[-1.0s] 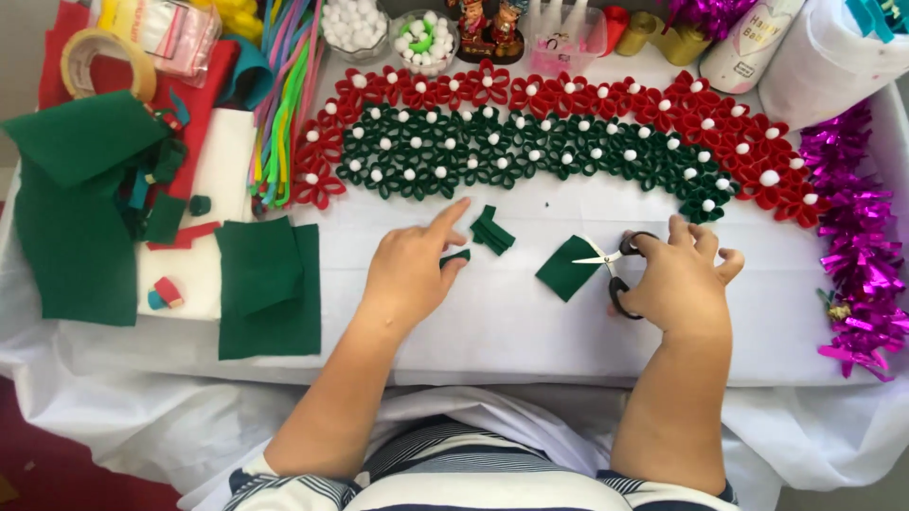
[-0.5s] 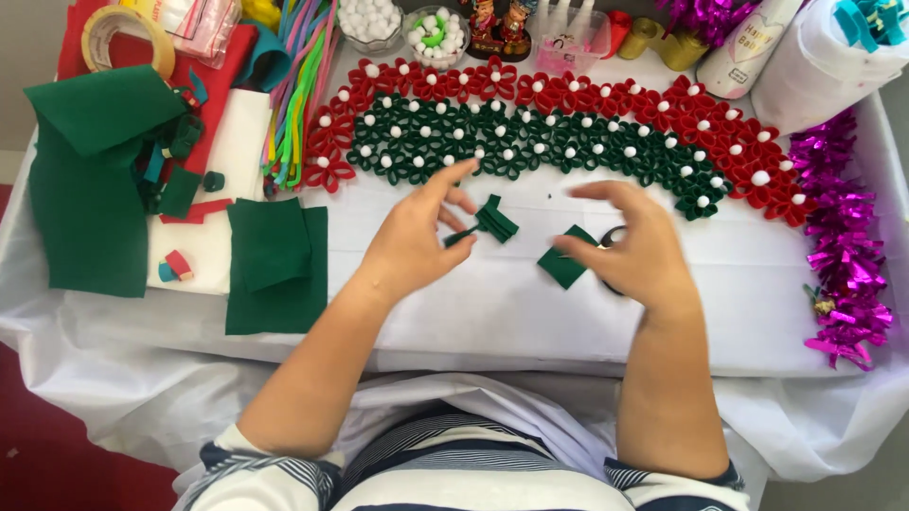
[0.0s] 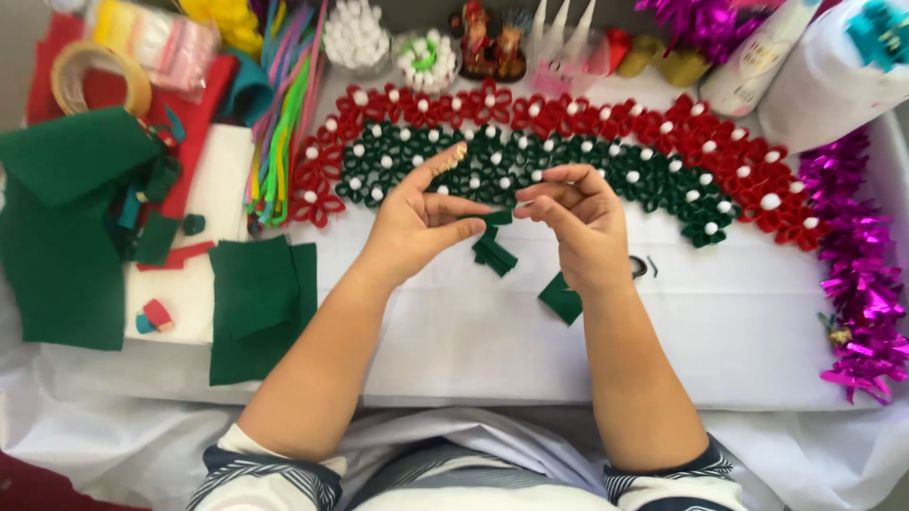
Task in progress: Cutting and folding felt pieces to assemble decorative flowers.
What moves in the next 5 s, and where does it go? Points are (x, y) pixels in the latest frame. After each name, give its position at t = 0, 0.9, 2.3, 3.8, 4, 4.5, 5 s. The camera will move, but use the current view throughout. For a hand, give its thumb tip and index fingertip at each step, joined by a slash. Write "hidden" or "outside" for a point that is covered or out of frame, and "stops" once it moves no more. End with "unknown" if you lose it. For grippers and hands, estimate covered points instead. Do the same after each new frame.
small green felt strip: (496, 219) (510, 228) (493, 239) (515, 277) stops
tiny piece of tan tape: hidden hidden hidden (522, 210) (529, 217) (536, 222) (538, 229)
left hand: (483, 227)/(464, 146) (500, 250)/(493, 177) (506, 255)/(488, 179) (517, 287)/(520, 196) (519, 286)/(528, 204) (518, 288)/(532, 215) (523, 292)/(535, 214)
right hand: (534, 203)/(548, 176) (516, 231)/(537, 206) (508, 240)/(526, 221) (537, 220)/(533, 216) (539, 222)/(538, 218) (538, 226)/(543, 227) (540, 230)/(538, 231)

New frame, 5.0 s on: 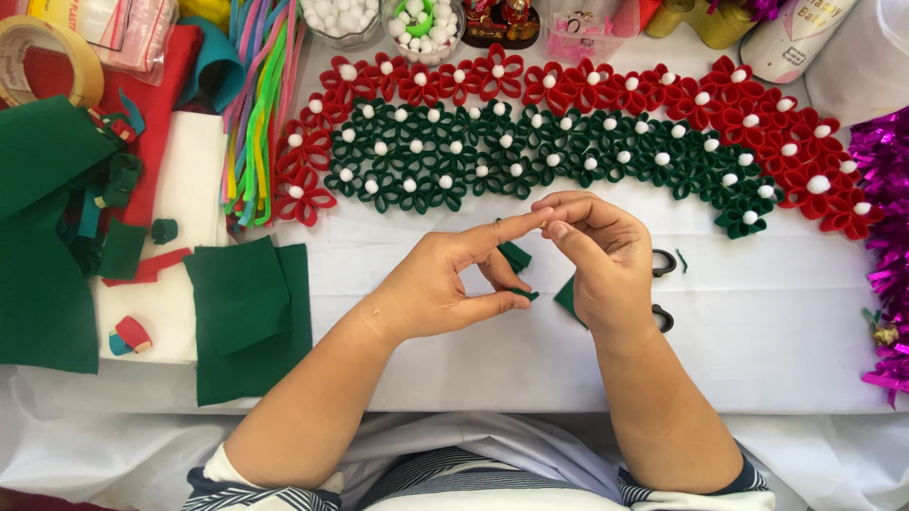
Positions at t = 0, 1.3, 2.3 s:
small green felt strip: (524, 294) (512, 257) (493, 237)
tiny piece of tan tape: (547, 224) (523, 261) (514, 249)
left hand: (530, 305)/(547, 213) (510, 264)/(507, 189) (494, 241)/(476, 190)
right hand: (550, 226)/(547, 226) (526, 263)/(537, 265) (520, 251)/(527, 251)

